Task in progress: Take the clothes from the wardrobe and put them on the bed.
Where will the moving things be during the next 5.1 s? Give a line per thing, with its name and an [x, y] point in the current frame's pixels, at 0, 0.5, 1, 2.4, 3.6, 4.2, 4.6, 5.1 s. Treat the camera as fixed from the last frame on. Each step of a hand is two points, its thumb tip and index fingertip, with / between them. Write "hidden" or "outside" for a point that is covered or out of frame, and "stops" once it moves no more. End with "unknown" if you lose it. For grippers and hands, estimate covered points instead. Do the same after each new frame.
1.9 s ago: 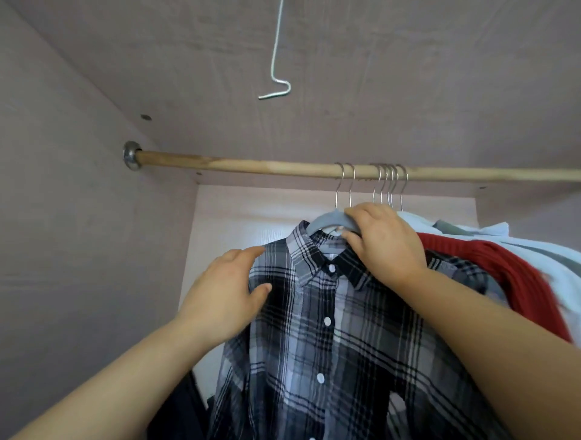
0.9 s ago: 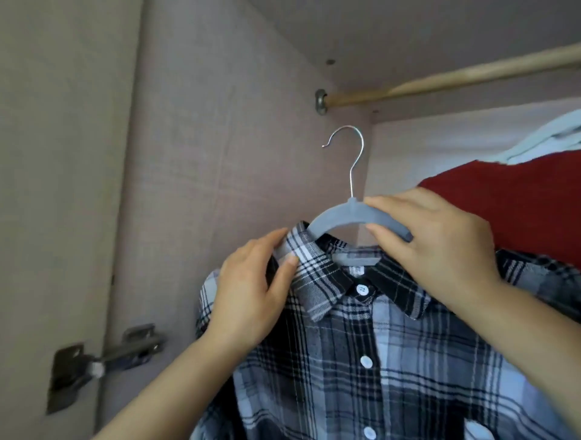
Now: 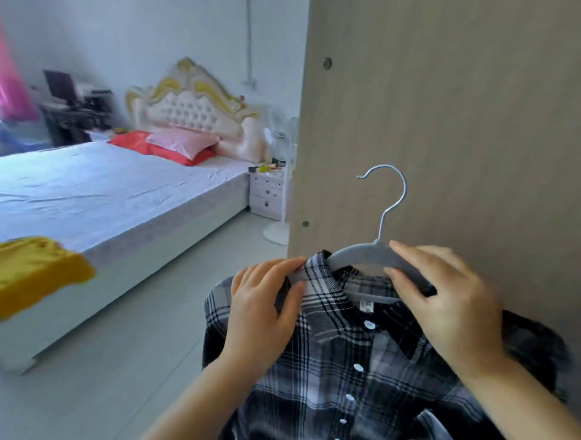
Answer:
black and white plaid shirt on hanger: [356, 377] [64, 284] [15, 240] outside outside outside hidden hidden
left hand: [303, 279]/[304, 259] [68, 253]/[73, 241] outside outside outside [28, 184]/[38, 179] [79, 196]/[96, 192] [71, 263]/[95, 261]
right hand: [392, 264]/[394, 242] [139, 235]/[140, 216] [56, 214]/[49, 198] outside outside [46, 188]/[61, 184] [73, 210]/[93, 208] [35, 304]/[59, 306]

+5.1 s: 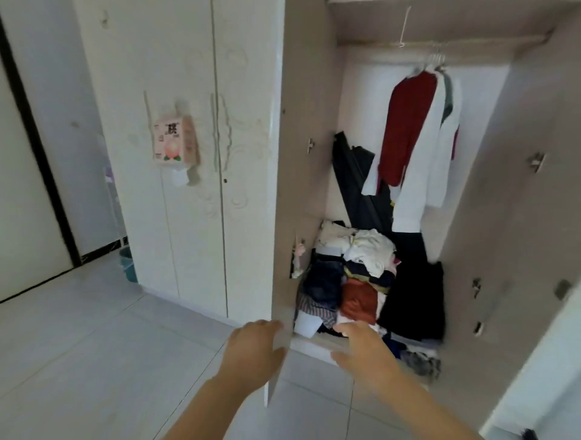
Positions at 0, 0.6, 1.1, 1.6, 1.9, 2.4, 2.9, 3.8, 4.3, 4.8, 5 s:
red ribbed sweater on hanger: [406, 122] [406, 122] [406, 122] [406, 122] [406, 122] [411, 114] [405, 105] [360, 151] [341, 195] [329, 239] [323, 269]
left hand: [286, 338]/[285, 313] [360, 207]/[360, 193] [388, 149]/[387, 137] [393, 112]/[394, 103] [391, 100]/[392, 92] [389, 95]/[391, 86] [387, 80]/[387, 70] [343, 131]/[335, 127] [328, 178]/[321, 174] [320, 230]/[313, 227] [317, 267]/[308, 266]
right hand: [331, 346]/[331, 319] [392, 218]/[395, 203] [406, 150]/[409, 137] [408, 110]/[409, 97] [408, 87]/[409, 74] [422, 69]/[427, 59] [421, 62]/[421, 55] [359, 121]/[359, 113] [336, 159]/[331, 154] [313, 199]/[309, 192] [305, 223]/[295, 218]

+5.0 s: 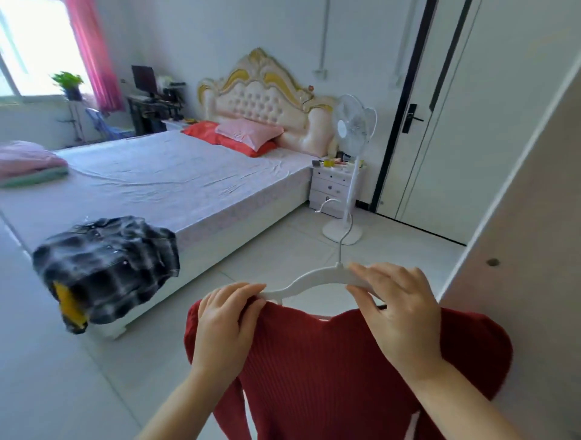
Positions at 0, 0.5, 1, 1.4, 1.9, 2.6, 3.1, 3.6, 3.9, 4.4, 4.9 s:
red ribbed sweater on hanger: [322, 377] [199, 294] [165, 239] [129, 218] [92, 200] [90, 214] [92, 213] [99, 198] [99, 198] hidden hidden
left hand: [258, 299]/[264, 288] [147, 259]/[148, 251] [117, 222]/[116, 215] [87, 203]/[86, 198] [54, 189]/[53, 184] [51, 197]/[48, 195] [65, 195]/[62, 195] [96, 180]/[99, 177] [131, 179]/[141, 175] [187, 218]/[205, 214] [212, 342]/[239, 350]
right hand: [353, 282]/[356, 260] [210, 233]/[211, 220] [161, 191]/[157, 182] [126, 183]/[120, 174] [90, 174]/[86, 166] [83, 190]/[80, 189] [95, 197]/[93, 196] [126, 184]/[131, 181] [157, 187]/[167, 183] [177, 245]/[195, 243] [167, 434]/outside

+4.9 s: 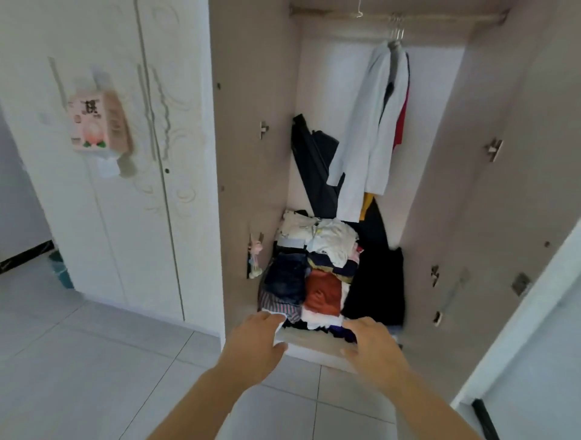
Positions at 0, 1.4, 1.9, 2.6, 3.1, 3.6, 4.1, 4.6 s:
white collared shirt on hanger: [361, 127] [361, 127] [374, 103] [371, 92] [337, 120] [304, 184] [279, 231] [224, 375]
left hand: [288, 334]/[288, 308] [347, 100]/[347, 88] [350, 79]/[350, 67] [357, 58]/[355, 44] [323, 86]/[320, 78] [292, 149]/[283, 146] [266, 200]/[252, 199] [191, 376]/[159, 399]
right hand: [341, 343]/[338, 316] [360, 85]/[360, 70] [379, 58]/[381, 46] [389, 37]/[392, 29] [345, 74]/[344, 67] [303, 136]/[302, 130] [267, 172]/[260, 166] [174, 297]/[152, 293]

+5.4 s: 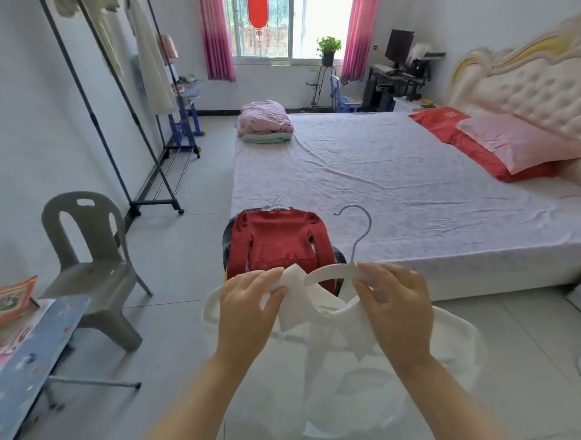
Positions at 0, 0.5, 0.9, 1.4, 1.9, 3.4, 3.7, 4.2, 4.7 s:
white collared shirt on hanger: [322, 367] [288, 259] [280, 223] [282, 217] [278, 230] hidden hidden hidden hidden
left hand: [284, 290]/[282, 272] [261, 199]/[260, 192] [258, 175]/[257, 169] [261, 174]/[259, 172] [264, 191]/[260, 188] [414, 386]/[455, 401] unknown
right hand: [355, 283]/[361, 264] [303, 196]/[304, 183] [289, 170]/[290, 161] [285, 171]/[284, 166] [293, 195]/[293, 190] outside unknown

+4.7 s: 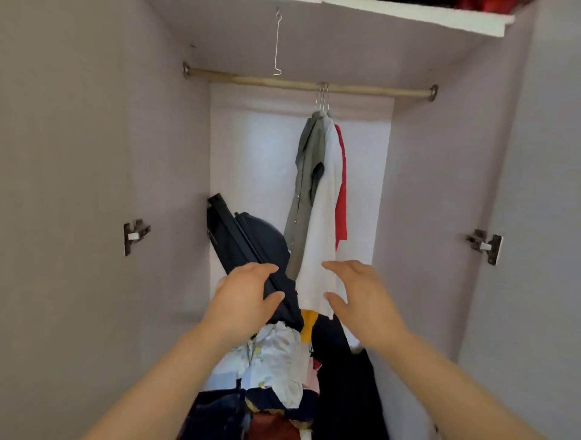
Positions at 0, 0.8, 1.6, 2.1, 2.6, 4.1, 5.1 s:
gray-green buttoned top on hanger: [306, 186] [306, 186] [312, 173] [295, 165] [245, 241] hidden hidden
left hand: [284, 285]/[279, 256] [272, 157]/[270, 142] [282, 138]/[281, 122] [258, 125]/[251, 105] [211, 198]/[202, 187] unknown
right hand: [325, 287]/[320, 255] [296, 125]/[288, 108] [327, 117]/[327, 110] [300, 111]/[299, 102] [243, 184]/[238, 173] unknown

